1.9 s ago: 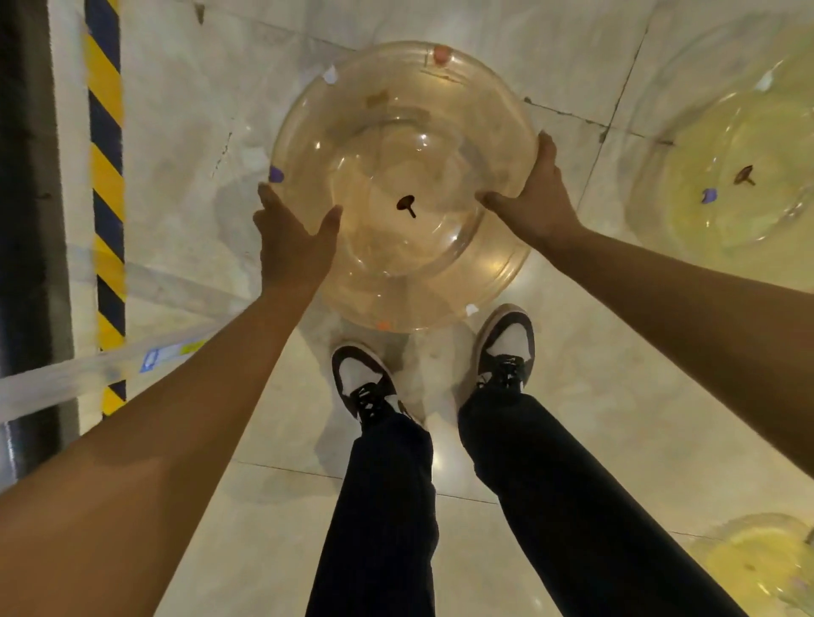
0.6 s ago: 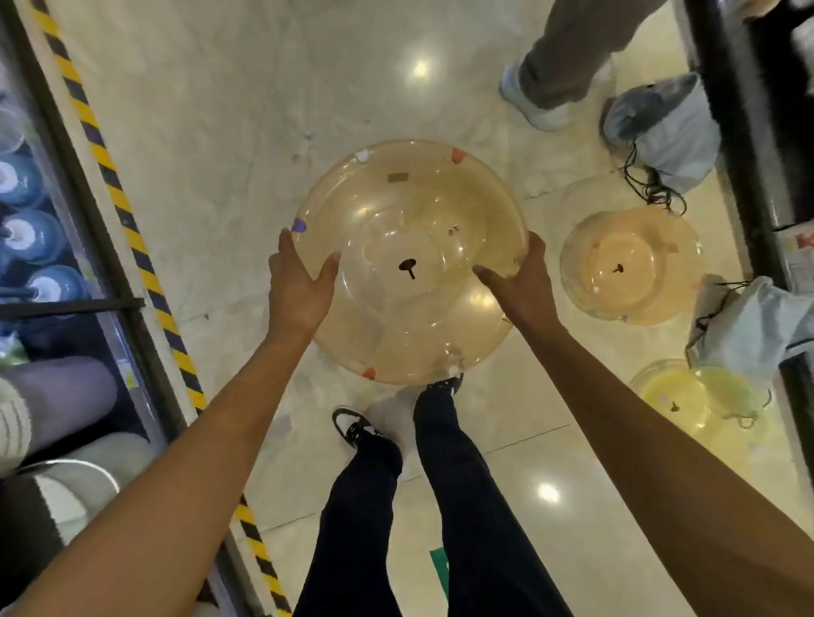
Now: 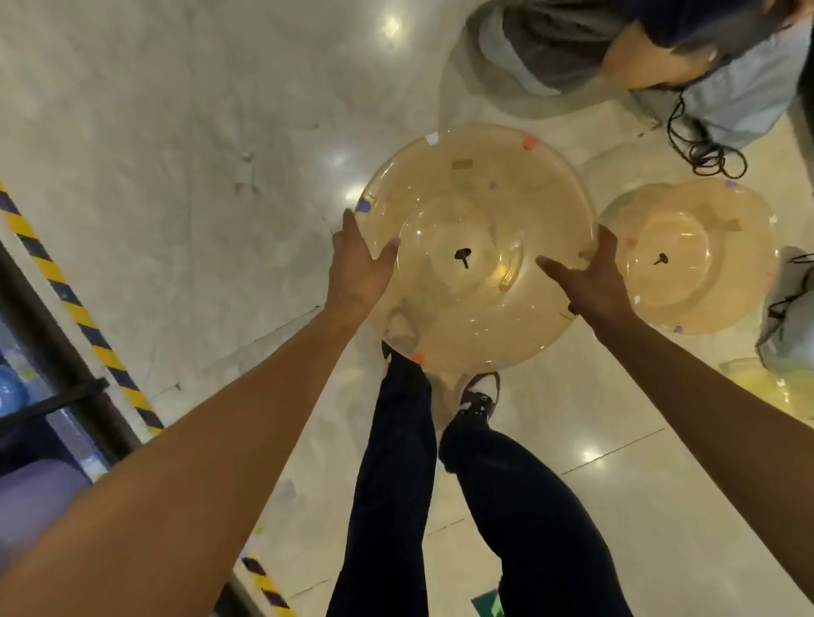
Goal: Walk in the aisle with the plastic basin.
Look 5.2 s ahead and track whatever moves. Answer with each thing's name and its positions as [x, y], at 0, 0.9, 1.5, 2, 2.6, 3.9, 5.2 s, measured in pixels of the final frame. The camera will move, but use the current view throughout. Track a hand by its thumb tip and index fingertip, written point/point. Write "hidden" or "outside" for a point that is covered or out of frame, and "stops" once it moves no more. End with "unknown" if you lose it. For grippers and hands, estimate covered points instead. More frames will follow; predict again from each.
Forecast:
transparent orange plastic basin: [476, 248] [446, 245] [628, 305] outside outside outside outside
left hand: [396, 237]/[358, 213] [413, 238]/[383, 219] [591, 275]/[538, 219] outside [813, 227]/[788, 164] outside outside
right hand: [536, 256]/[591, 226] [486, 258]/[516, 243] [707, 348]/[747, 331] outside outside outside outside

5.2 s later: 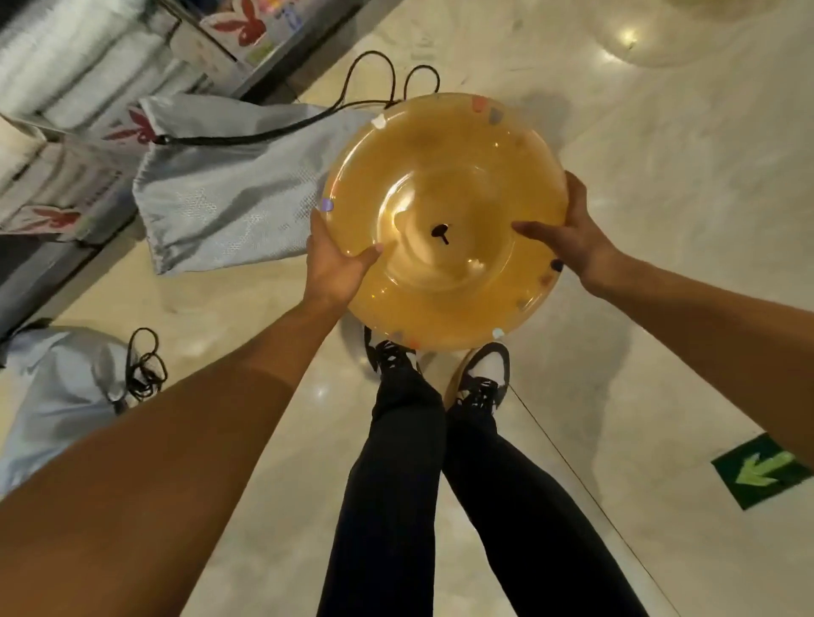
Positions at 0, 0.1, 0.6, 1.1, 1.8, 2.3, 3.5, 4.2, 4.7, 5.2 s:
transparent orange plastic basin: [444, 223] [447, 227] [445, 228] outside hidden outside outside hidden hidden hidden
left hand: [391, 241]/[339, 203] [394, 242]/[346, 205] [390, 233]/[345, 192] outside unknown
right hand: [514, 223]/[558, 176] [508, 228]/[553, 184] [512, 232]/[556, 191] outside unknown

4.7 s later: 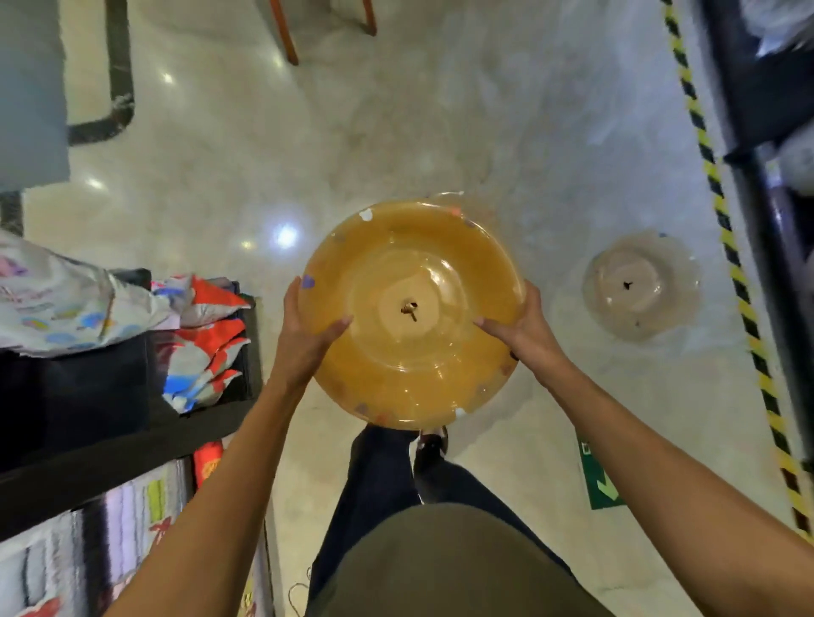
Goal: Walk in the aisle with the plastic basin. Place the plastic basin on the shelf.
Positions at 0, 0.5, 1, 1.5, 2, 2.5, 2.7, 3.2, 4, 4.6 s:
transparent orange plastic basin: [412, 314] [470, 195] [466, 202] [457, 217] [489, 188] [691, 126] [764, 167] [730, 258] [670, 274] outside
left hand: [351, 314]/[306, 275] [422, 188]/[393, 160] [437, 204]/[413, 187] [427, 219]/[406, 204] [457, 183]/[435, 162] [664, 83]/[648, 41] [739, 120]/[728, 77] [719, 225]/[716, 196] [662, 249]/[667, 225] outside
right hand: [471, 315]/[511, 277] [510, 201]/[542, 188] [493, 211]/[513, 201] [482, 226]/[501, 211] [522, 195]/[544, 188] [740, 159]/[781, 167] [811, 201]/outside [744, 292]/[770, 308] [681, 299]/[693, 320] outside

